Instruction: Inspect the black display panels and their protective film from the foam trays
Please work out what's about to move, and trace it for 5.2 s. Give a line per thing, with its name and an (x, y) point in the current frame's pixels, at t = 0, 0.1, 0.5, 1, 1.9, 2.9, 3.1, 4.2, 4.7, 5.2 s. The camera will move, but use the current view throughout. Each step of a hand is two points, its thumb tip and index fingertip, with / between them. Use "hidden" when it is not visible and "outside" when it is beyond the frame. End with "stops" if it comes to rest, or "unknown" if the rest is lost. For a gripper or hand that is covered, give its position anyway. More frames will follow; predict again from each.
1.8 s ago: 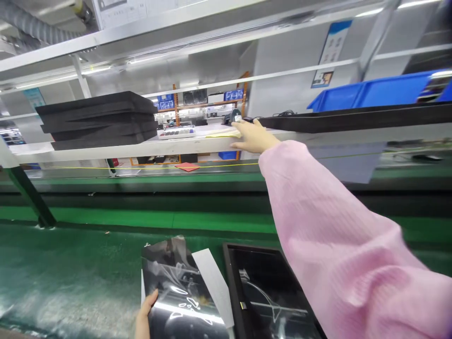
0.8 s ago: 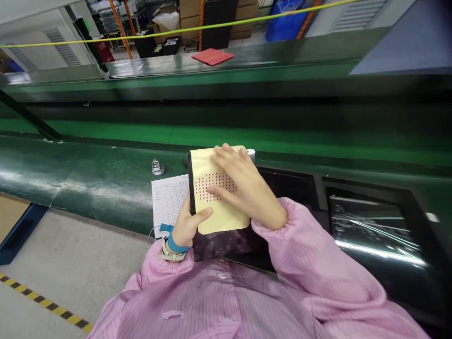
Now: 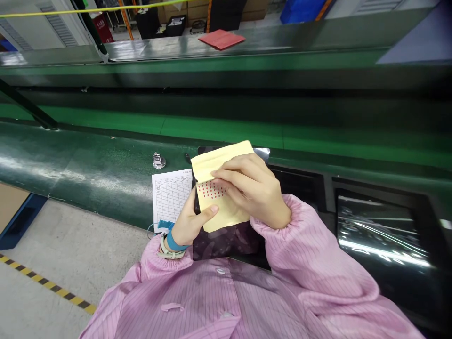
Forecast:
black display panel with protective film: (226, 235) (226, 236) (229, 238) (222, 231) (197, 199) (253, 216) (269, 219) hidden hidden hidden
black display panel with protective film: (385, 245) (385, 245) (385, 245) (385, 245) (385, 245) (385, 245) (385, 245) (436, 246) outside (283, 190)
left hand: (219, 203)/(210, 180) (220, 204)/(211, 181) (222, 205)/(214, 182) (215, 205)/(206, 180) (184, 194)/(175, 177) (250, 210)/(236, 190) (266, 210)/(252, 188) (418, 206)/(402, 206) unknown
right hand: (217, 177)/(215, 177) (216, 176)/(215, 176) (216, 179)/(214, 181) (218, 165)/(242, 118) unknown

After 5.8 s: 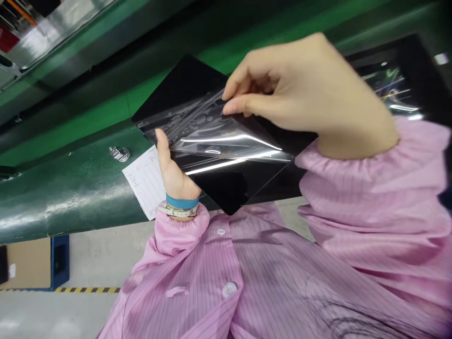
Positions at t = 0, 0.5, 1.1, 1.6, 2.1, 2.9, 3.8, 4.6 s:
black display panel with protective film: (212, 132) (211, 139) (194, 135) (159, 152) (168, 180) (171, 189) (169, 188) (160, 184)
left hand: (157, 127)/(188, 113) (173, 135)/(185, 137) (156, 133)/(178, 134) (168, 163)/(167, 151) unknown
right hand: (221, 108)/(229, 106) (259, 93)/(246, 57) (224, 190)/(279, 97) (256, 116)/(220, 149) (230, 128)/(214, 145) (224, 208)/(213, 192) (224, 202)/(212, 187) (225, 177)/(224, 179)

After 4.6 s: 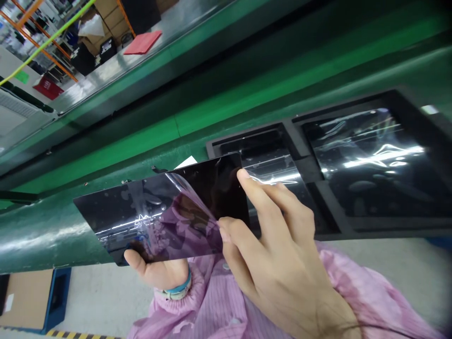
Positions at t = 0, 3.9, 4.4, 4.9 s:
black display panel with protective film: (169, 212) (228, 209) (418, 163) outside
left hand: (123, 251)/(133, 234) (175, 202)/(188, 201) (230, 196)/(229, 171) (220, 207)/(212, 192)

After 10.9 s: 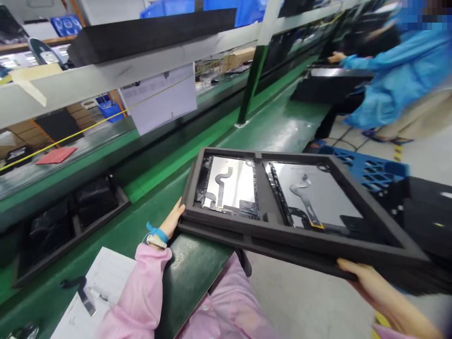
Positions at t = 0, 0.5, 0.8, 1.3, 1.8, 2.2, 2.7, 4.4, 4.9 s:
stack of black foam trays with panels: (272, 202) (240, 178) (224, 187) stops
black display panel with silver back: (230, 186) (214, 192) (212, 192) (212, 192) (212, 192) (212, 192) (212, 192) hidden (143, 335)

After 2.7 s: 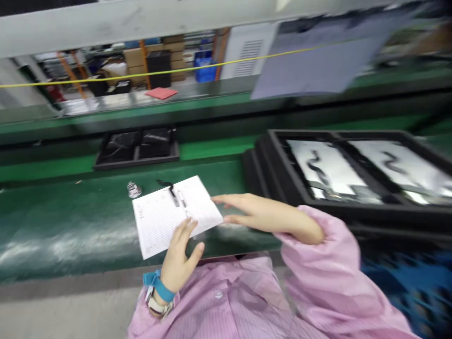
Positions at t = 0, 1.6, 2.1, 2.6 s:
black display panel with silver back: (326, 171) hidden (226, 226) (214, 212)
left hand: (199, 243)/(196, 225) (231, 184)/(239, 184) (193, 212)/(191, 213) (195, 211)/(194, 213)

